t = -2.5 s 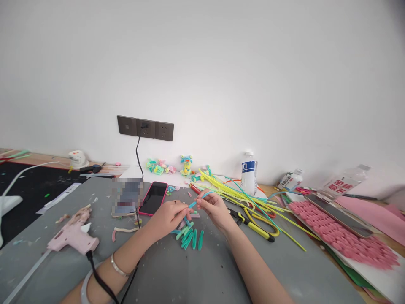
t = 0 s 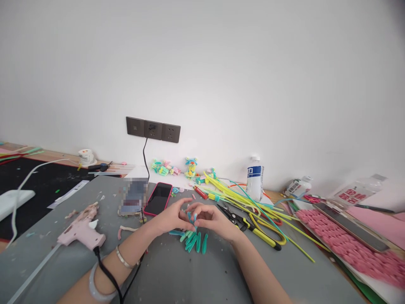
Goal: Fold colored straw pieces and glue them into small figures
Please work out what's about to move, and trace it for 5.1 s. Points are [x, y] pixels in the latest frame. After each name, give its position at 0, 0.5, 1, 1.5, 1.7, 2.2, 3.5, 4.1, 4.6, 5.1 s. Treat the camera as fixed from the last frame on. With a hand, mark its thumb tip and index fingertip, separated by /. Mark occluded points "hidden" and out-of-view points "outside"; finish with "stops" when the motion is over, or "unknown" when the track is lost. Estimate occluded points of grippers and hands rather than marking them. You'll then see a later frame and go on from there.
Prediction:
light blue straw piece: [193, 218] [197, 214] [195, 208] [195, 208] [194, 207] [195, 205] [197, 205] [197, 207] [194, 202] [179, 197]
left hand: [197, 231]/[194, 201] [198, 216]/[196, 199] [197, 211]/[197, 221] [194, 212]/[194, 222] [194, 213]/[188, 221] [195, 205]/[199, 211] [197, 207]/[198, 216] [198, 209]/[203, 214] [190, 199]/[190, 200] [179, 186]/[178, 195]
right hand: [196, 223]/[193, 222] [198, 209]/[197, 208] [197, 205]/[198, 204] [197, 202]/[201, 200] [197, 203]/[198, 204] [197, 204]/[197, 204] [200, 206]/[199, 205] [200, 206]/[199, 210] [199, 204]/[199, 208] [196, 208]/[193, 210]

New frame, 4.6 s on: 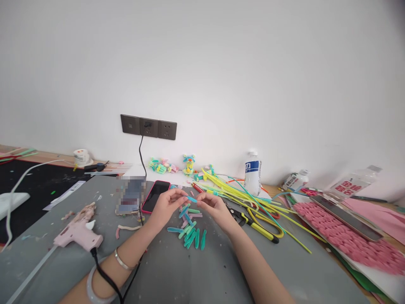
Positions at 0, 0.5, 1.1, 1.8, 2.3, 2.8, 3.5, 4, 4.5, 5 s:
pink hot glue gun: [78, 232] [78, 232] [78, 232] [78, 232] [78, 232] [78, 232] [78, 229] [61, 210] [215, 197] [229, 217]
light blue straw piece: [192, 199] [176, 195] [184, 210] [178, 221] [178, 221] hidden hidden hidden hidden hidden
pile of folded teal and pastel straw pieces: [190, 231] [190, 231] [190, 231] [190, 231] [190, 231] [192, 218] [198, 218] stops
left hand: [188, 196]/[188, 198] [176, 184]/[175, 193] [185, 197]/[188, 204] [182, 192]/[184, 183] [163, 182]/[162, 172] [172, 185]/[174, 179] [185, 202]/[189, 199] [181, 198]/[187, 193] [185, 212]/[184, 208] [178, 205]/[184, 198]
right hand: [197, 201]/[197, 205] [194, 205]/[191, 208] [205, 200]/[195, 200] [199, 201]/[191, 203] [198, 202]/[189, 202] [182, 222]/[176, 211] [79, 254]/[92, 214] [61, 238]/[79, 199] [213, 203]/[198, 199] [214, 222]/[213, 216]

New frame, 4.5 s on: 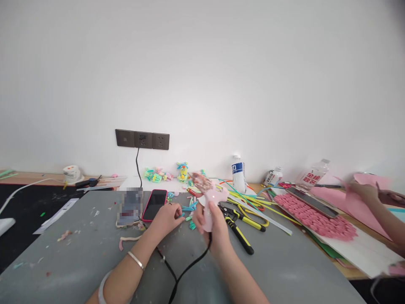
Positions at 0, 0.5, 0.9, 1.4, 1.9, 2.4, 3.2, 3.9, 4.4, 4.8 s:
pink hot glue gun: [211, 196] [224, 214] [224, 217] [220, 205] [223, 206] [221, 207] [221, 207] [225, 204] [220, 206] [221, 205]
light blue straw piece: hidden hidden [196, 212] [196, 209] [198, 211] [197, 212] [197, 213] [191, 201] [197, 212] [199, 213]
left hand: [185, 216]/[184, 213] [178, 210]/[183, 203] [194, 216]/[196, 209] [194, 214]/[195, 208] [196, 213]/[194, 213] [197, 214]/[194, 216] [197, 213]/[193, 216] [186, 203]/[183, 205] [195, 214]/[193, 215] [194, 215]/[195, 216]
right hand: [210, 200]/[197, 199] [212, 220]/[211, 216] [207, 221]/[211, 229] [200, 210]/[203, 215] [202, 211]/[207, 215] [202, 213]/[205, 217] [202, 213]/[206, 218] [210, 206]/[210, 200] [202, 212]/[202, 212] [204, 211]/[202, 205]

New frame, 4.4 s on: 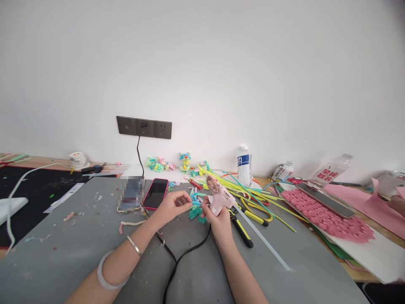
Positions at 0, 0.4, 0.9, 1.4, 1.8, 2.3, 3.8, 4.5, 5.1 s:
pink hot glue gun: [220, 198] [221, 197] [219, 197] [219, 197] [219, 198] [218, 198] [212, 200] [207, 201] [208, 201]
light blue straw piece: [196, 203] [198, 204] [199, 207] [198, 204] [198, 205] [197, 204] [184, 186] stops
left hand: [193, 204]/[191, 205] [192, 205]/[193, 206] [193, 206]/[192, 208] [193, 205]/[193, 206] [194, 205]/[192, 205] [193, 204]/[192, 205] [177, 187]/[177, 188] stops
right hand: [201, 203]/[201, 202] [203, 202]/[202, 195] [205, 201]/[203, 197] [203, 202]/[203, 197] [204, 202]/[204, 196] [204, 202]/[204, 196] [210, 202]/[199, 206] [203, 205]/[197, 214] [203, 204]/[197, 213]

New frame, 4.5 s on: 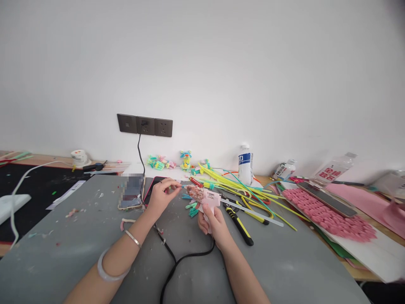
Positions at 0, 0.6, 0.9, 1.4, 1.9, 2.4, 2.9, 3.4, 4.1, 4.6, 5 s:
pink hot glue gun: [208, 199] [209, 199] [210, 198] [211, 198] [212, 197] [226, 194] [155, 174] [88, 207] [99, 213] stops
right hand: [204, 203]/[198, 212] [204, 202]/[198, 210] [205, 202]/[199, 211] [205, 201]/[201, 211] [206, 200]/[202, 209] [224, 195]/[217, 205] [146, 177]/[138, 186] [94, 221]/[103, 200] [148, 211]/[143, 207] [197, 194]/[192, 192] [197, 190]/[197, 191]

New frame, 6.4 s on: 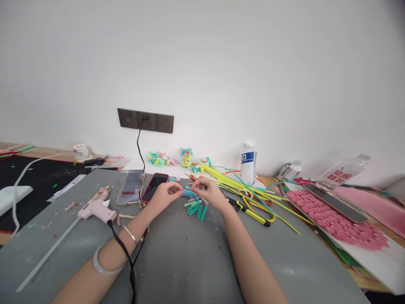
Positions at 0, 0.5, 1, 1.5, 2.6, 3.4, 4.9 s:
right hand: [191, 188]/[194, 190] [191, 187]/[193, 192] [191, 188]/[194, 192] [191, 188]/[194, 193] [190, 191]/[192, 195] [191, 186]/[191, 184] [191, 188]/[190, 176]

